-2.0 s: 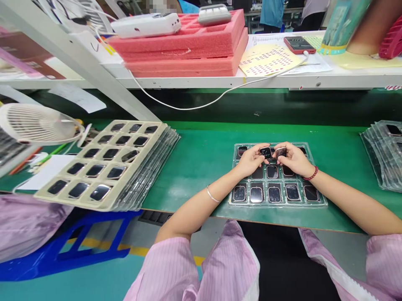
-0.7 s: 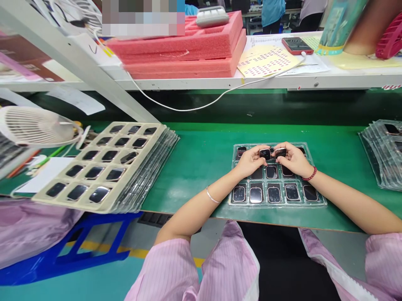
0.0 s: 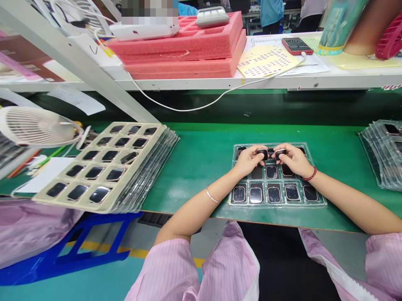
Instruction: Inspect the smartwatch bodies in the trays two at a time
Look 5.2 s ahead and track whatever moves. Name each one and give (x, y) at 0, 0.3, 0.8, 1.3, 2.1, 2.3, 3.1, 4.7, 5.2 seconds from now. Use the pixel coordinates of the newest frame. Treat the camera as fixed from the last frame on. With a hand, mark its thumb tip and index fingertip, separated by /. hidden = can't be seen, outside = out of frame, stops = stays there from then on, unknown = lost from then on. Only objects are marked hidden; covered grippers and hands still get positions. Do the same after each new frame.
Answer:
square smartwatch body with black screen: (263, 155) (263, 155) (264, 152) (272, 162) hidden hidden (266, 156) hidden (263, 159)
square smartwatch body with black screen: (280, 154) (280, 154) (281, 152) (281, 155) (336, 156) (350, 164) hidden hidden hidden
left hand: (267, 156)/(267, 150) (265, 158)/(268, 150) (264, 160)/(269, 147) (272, 163)/(276, 157) unknown
right hand: (277, 157)/(274, 151) (276, 157)/(274, 152) (277, 160)/(274, 151) (278, 159)/(275, 151) (357, 150)/(325, 138) (388, 162)/(342, 144) unknown

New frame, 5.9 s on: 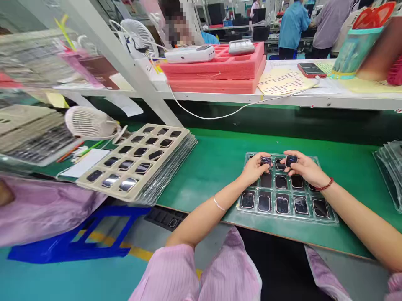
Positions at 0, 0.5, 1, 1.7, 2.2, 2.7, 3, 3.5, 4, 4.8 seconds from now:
square smartwatch body with black screen: (266, 162) (267, 162) (267, 162) (272, 162) (273, 165) (273, 165) (273, 166) (271, 165) (269, 161) (259, 168)
square smartwatch body with black screen: (291, 161) (288, 164) (287, 165) (280, 164) (279, 167) (279, 167) (280, 168) (279, 166) (283, 163) (284, 168)
left hand: (271, 166)/(271, 156) (272, 169)/(272, 157) (271, 170)/(272, 155) (274, 165)/(272, 153) (275, 173)/(276, 159) (277, 173)/(276, 159) (278, 172)/(276, 160) (276, 169)/(274, 158) (271, 170)/(273, 156) (262, 167)/(265, 165)
right hand: (287, 163)/(284, 153) (286, 170)/(281, 159) (286, 172)/(281, 159) (284, 168)/(277, 157) (282, 172)/(276, 163) (281, 172)/(276, 164) (280, 172)/(275, 163) (280, 172)/(276, 164) (284, 171)/(278, 157) (281, 168)/(277, 167)

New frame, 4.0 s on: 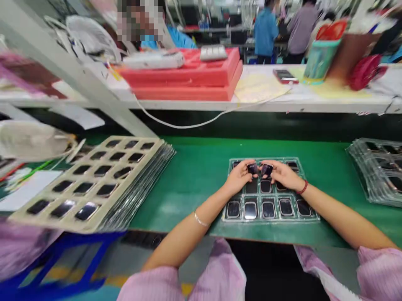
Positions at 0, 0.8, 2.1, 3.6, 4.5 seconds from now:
square smartwatch body with black screen: (252, 169) (243, 177) hidden hidden hidden
square smartwatch body with black screen: (266, 170) (267, 175) (251, 187) stops
square smartwatch body with black screen: (266, 186) (266, 186) (258, 165) (259, 172) (258, 170)
square smartwatch body with black screen: (281, 186) (281, 186) (269, 163) (273, 171) (272, 169)
left hand: (255, 178)/(256, 163) (245, 176)/(249, 173) (259, 168)/(259, 156) (259, 170)/(262, 167) (261, 170)/(262, 166)
right hand: (267, 177)/(261, 164) (264, 175)/(260, 174) (270, 165)/(266, 158) (271, 168)/(267, 167) (268, 171)/(266, 167)

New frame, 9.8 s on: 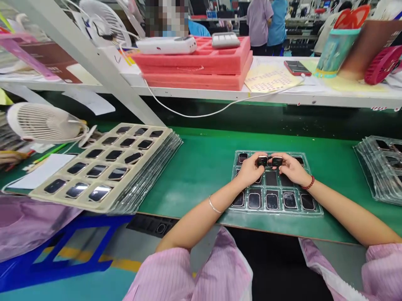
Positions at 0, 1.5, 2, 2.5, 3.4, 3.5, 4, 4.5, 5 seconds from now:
left hand: (262, 169)/(267, 158) (263, 169)/(267, 156) (263, 167)/(267, 157) (262, 170)/(266, 156) (263, 166)/(267, 155) (264, 166)/(267, 155) (268, 164)/(269, 161) stops
right hand: (278, 170)/(270, 159) (277, 170)/(270, 160) (278, 169)/(270, 161) (279, 171)/(270, 159) (276, 168)/(270, 161) (276, 169)/(270, 161) (275, 165)/(270, 163) (272, 168)/(271, 167) (276, 169)/(271, 163)

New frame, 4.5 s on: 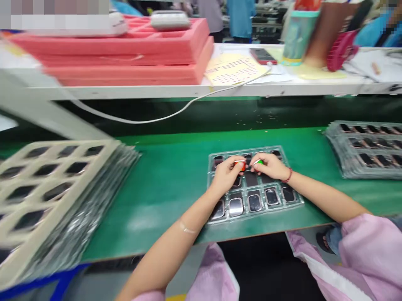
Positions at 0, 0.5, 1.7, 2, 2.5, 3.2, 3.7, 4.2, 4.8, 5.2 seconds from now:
square smartwatch body with black screen: (241, 166) (241, 165) (244, 165) (239, 166) (239, 164) (242, 163) (240, 163) (240, 163) (240, 162) (235, 157)
square smartwatch body with black screen: (258, 164) (257, 164) (259, 166) (258, 166) (256, 163) (257, 165) (255, 164) (255, 163) (255, 161) (260, 152)
left hand: (246, 164)/(246, 162) (249, 166)/(244, 160) (242, 163)/(248, 158) (244, 164)/(246, 163) (242, 168)/(244, 159) (241, 170)/(245, 152) (244, 169)/(245, 155) (242, 171)/(245, 155) (247, 167)/(243, 153) (225, 148)/(246, 160)
right hand: (251, 168)/(250, 166) (255, 168)/(250, 163) (253, 166)/(252, 165) (255, 163)/(251, 165) (256, 166)/(249, 160) (256, 169)/(249, 162) (256, 170)/(247, 161) (256, 170)/(246, 160) (253, 169)/(249, 154) (264, 143)/(252, 159)

